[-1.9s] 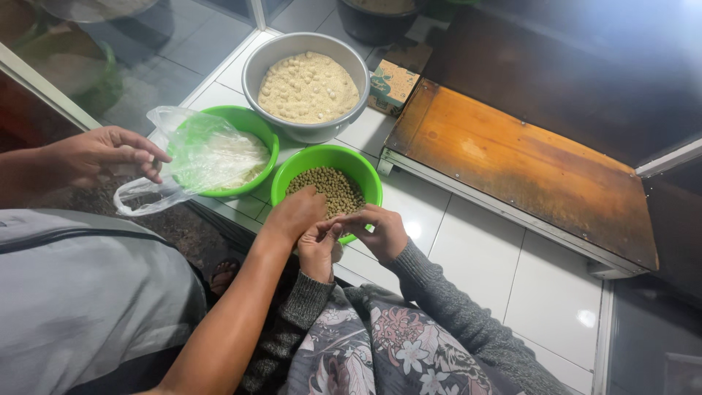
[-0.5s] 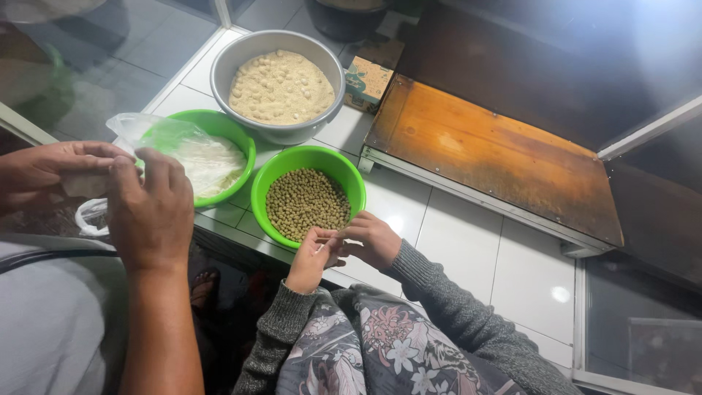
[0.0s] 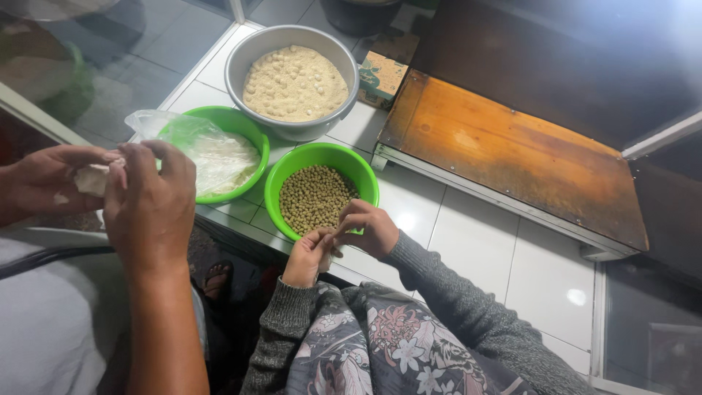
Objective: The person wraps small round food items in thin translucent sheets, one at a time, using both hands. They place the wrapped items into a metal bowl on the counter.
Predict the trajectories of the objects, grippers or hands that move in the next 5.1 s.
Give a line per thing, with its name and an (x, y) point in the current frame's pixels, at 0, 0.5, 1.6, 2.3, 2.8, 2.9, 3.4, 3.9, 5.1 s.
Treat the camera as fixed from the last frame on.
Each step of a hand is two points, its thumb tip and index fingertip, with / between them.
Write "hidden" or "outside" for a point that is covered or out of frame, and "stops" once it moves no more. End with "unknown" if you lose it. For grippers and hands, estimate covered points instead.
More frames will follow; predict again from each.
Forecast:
white dough lump: (326, 261) (321, 256) (327, 262) (324, 264) (327, 262) (327, 261) (329, 259) (337, 250) (333, 261)
small dough-wrapped nut: hidden hidden hidden hidden hidden hidden hidden (338, 219) (334, 233)
left hand: (329, 237)/(335, 233) (322, 228)/(324, 224) (329, 238)/(328, 229) (301, 235)/(302, 222) (320, 214)/(318, 214) (312, 209)/(309, 212) (316, 209)/(313, 213) (315, 200)/(313, 201) (329, 229)/(336, 229)
right hand: (339, 240)/(337, 229) (338, 224)/(338, 220) (338, 241)/(338, 232) (327, 203)/(324, 203) (354, 246)/(348, 238) (355, 245)/(350, 238) (340, 226)/(338, 220) (342, 216)/(341, 210) (336, 237)/(330, 223)

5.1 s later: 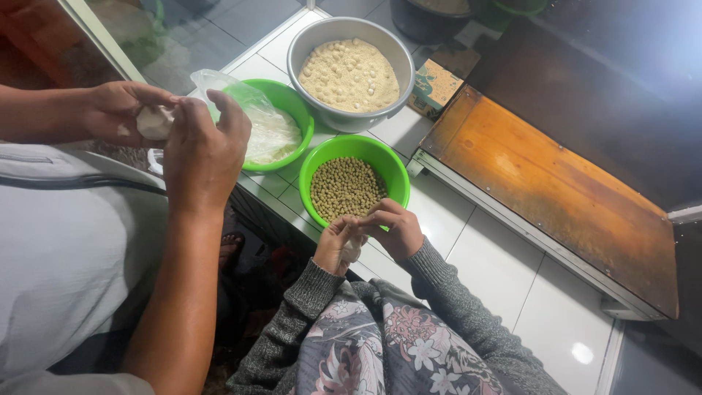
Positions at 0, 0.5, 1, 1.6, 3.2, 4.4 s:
white dough lump: (350, 251) (343, 255) (361, 250) hidden (341, 238) hidden
small dough-wrapped nut: (358, 224) (393, 95) hidden hidden hidden hidden
left hand: (353, 220)/(359, 221) (342, 215)/(350, 217) (359, 230)/(362, 219) (365, 226)/(365, 223) (342, 195)/(340, 197) (358, 213)/(365, 215)
right hand: (359, 229)/(357, 214) (378, 118)/(384, 104) (368, 231)/(359, 230) (376, 236)/(368, 228) (352, 208)/(355, 200) (363, 225)/(364, 216)

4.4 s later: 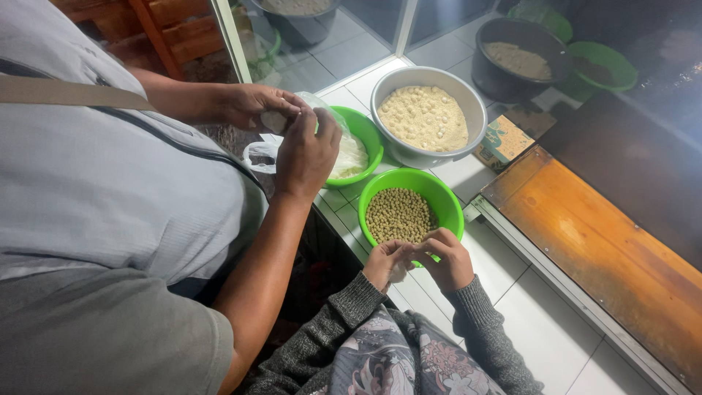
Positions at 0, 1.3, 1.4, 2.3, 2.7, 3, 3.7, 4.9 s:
white dough lump: hidden (388, 265) (377, 259) (376, 260) (378, 262) (380, 265) (382, 271) (414, 269)
small dough-wrapped nut: hidden hidden hidden (381, 232) (387, 232) (389, 232) (394, 248) hidden
left hand: (408, 244)/(413, 247) (397, 247)/(399, 245) (315, 141)/(313, 140) (293, 109)/(298, 110) (314, 142)/(311, 131) (379, 210)/(384, 203) (400, 230)/(400, 226) (418, 259)/(419, 248)
right hand: (412, 255)/(414, 246) (407, 260)/(406, 251) (413, 255)/(414, 244) (403, 242)/(406, 240) (402, 248)/(403, 243) (404, 240)/(407, 234) (403, 261)/(401, 245) (426, 265)/(424, 256)

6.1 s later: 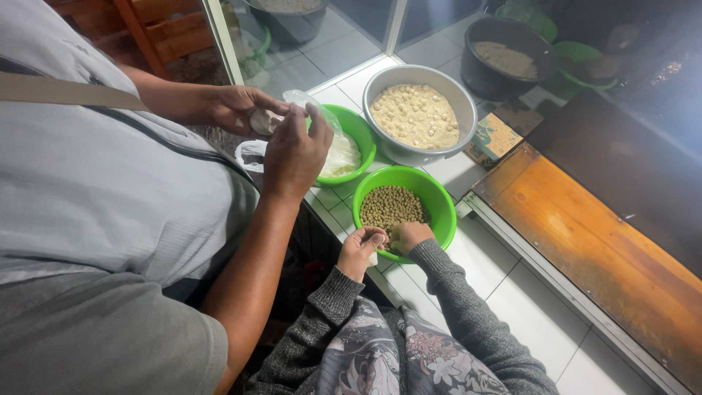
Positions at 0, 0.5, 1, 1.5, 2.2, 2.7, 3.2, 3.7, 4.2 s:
white dough lump: (372, 258) (382, 265) (384, 262) hidden hidden (385, 259) (383, 263) (386, 263) (392, 268)
left hand: (383, 236)/(386, 234) (388, 237)/(393, 230) (396, 240)/(396, 233) (381, 231)/(390, 230) (398, 245)/(402, 228) (394, 232)/(395, 231) (397, 216)/(395, 217) (394, 210)/(389, 211) (404, 226)/(407, 219)
right hand: (392, 245)/(396, 242) (399, 239)/(401, 228) (407, 243)/(404, 232) (390, 255)/(385, 238) (397, 256)/(395, 251) (413, 251)/(413, 243) (410, 233)/(401, 222) (400, 236)/(401, 231) (410, 244)/(410, 227)

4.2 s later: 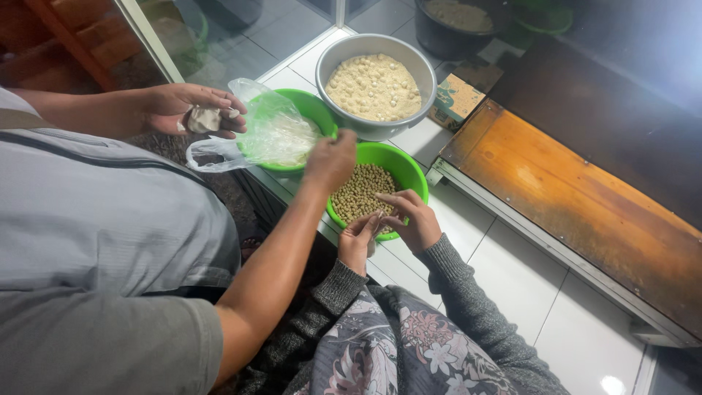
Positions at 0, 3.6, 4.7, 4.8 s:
white dough lump: (371, 248) (355, 247) (364, 252) (364, 248)
left hand: (376, 204)/(379, 196) (330, 180)/(326, 172) (280, 125)/(284, 120) (264, 125)/(258, 119)
right hand: (385, 221)/(382, 204) (364, 222)/(360, 209) (385, 232)/(384, 226) (387, 231)/(386, 224)

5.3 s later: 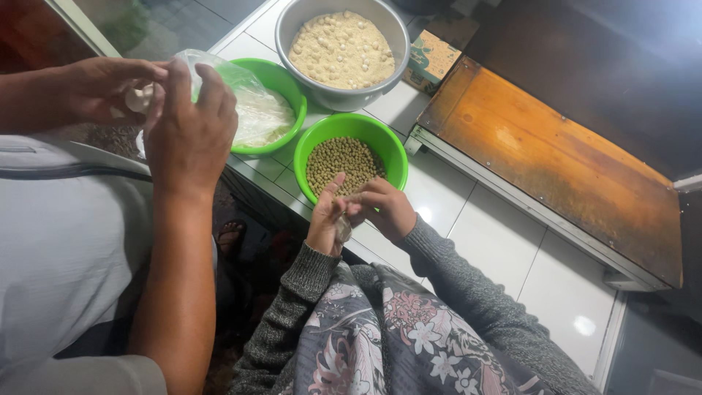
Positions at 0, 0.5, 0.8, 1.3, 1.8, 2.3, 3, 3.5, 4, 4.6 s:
white dough lump: (343, 229) (314, 217) (358, 221) (338, 222) (336, 224) (323, 215) (346, 225) (360, 248) (348, 272) (378, 248)
small dough-wrapped nut: hidden hidden hidden hidden hidden (331, 180) (355, 196) (373, 223) (369, 134) hidden
left hand: (192, 96)/(197, 77) (213, 85)/(192, 66) (213, 94)/(192, 65) (258, 78)/(256, 63) (178, 65)/(183, 65) (199, 96)/(193, 86) (192, 87)/(190, 92) (244, 116)/(251, 102) (343, 220)/(357, 214) (382, 233)/(383, 214)
right hand: (356, 213)/(350, 197) (338, 195)/(331, 180) (370, 213)/(364, 202) (374, 209)/(373, 198) (351, 194)/(352, 192) (358, 196)/(357, 195) (360, 202)/(356, 192) (376, 228)/(375, 216) (372, 139)/(366, 150) (388, 243)/(383, 229)

